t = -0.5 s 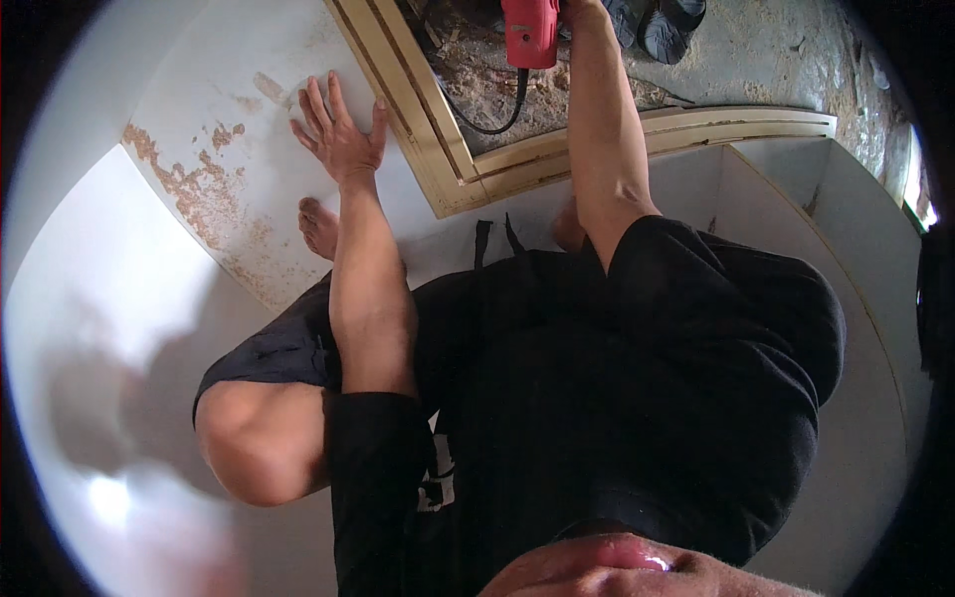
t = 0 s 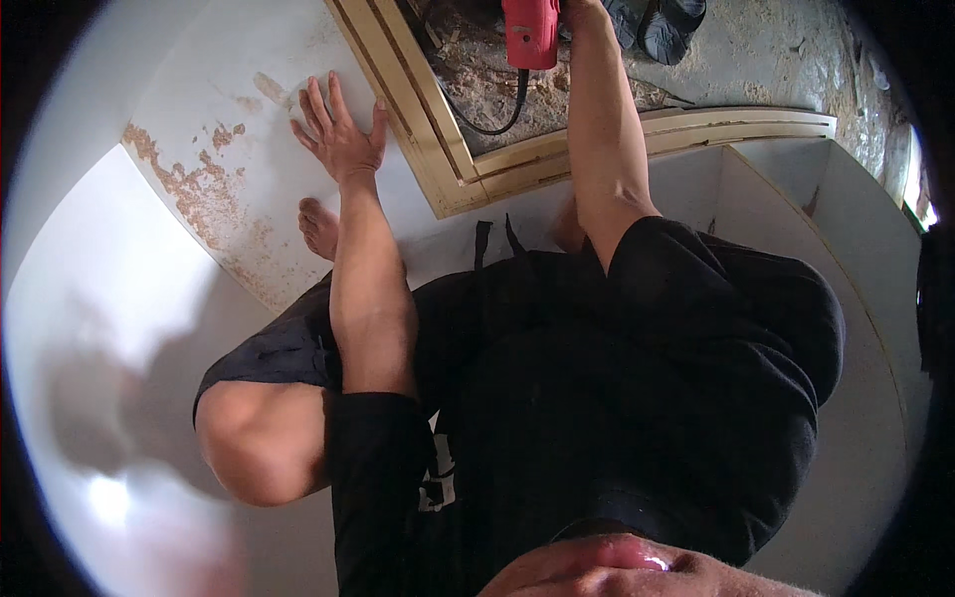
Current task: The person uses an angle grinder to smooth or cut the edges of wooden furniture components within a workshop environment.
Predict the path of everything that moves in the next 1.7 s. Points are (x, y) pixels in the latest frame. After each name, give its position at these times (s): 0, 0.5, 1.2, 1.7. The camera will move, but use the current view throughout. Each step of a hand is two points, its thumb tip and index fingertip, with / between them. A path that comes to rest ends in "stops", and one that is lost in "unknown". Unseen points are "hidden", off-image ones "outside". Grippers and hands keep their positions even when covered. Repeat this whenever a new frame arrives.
left hand: (386, 100)/(334, 72) (379, 106)/(327, 81) (255, 49)/(246, 39) (322, 136)/(291, 105)

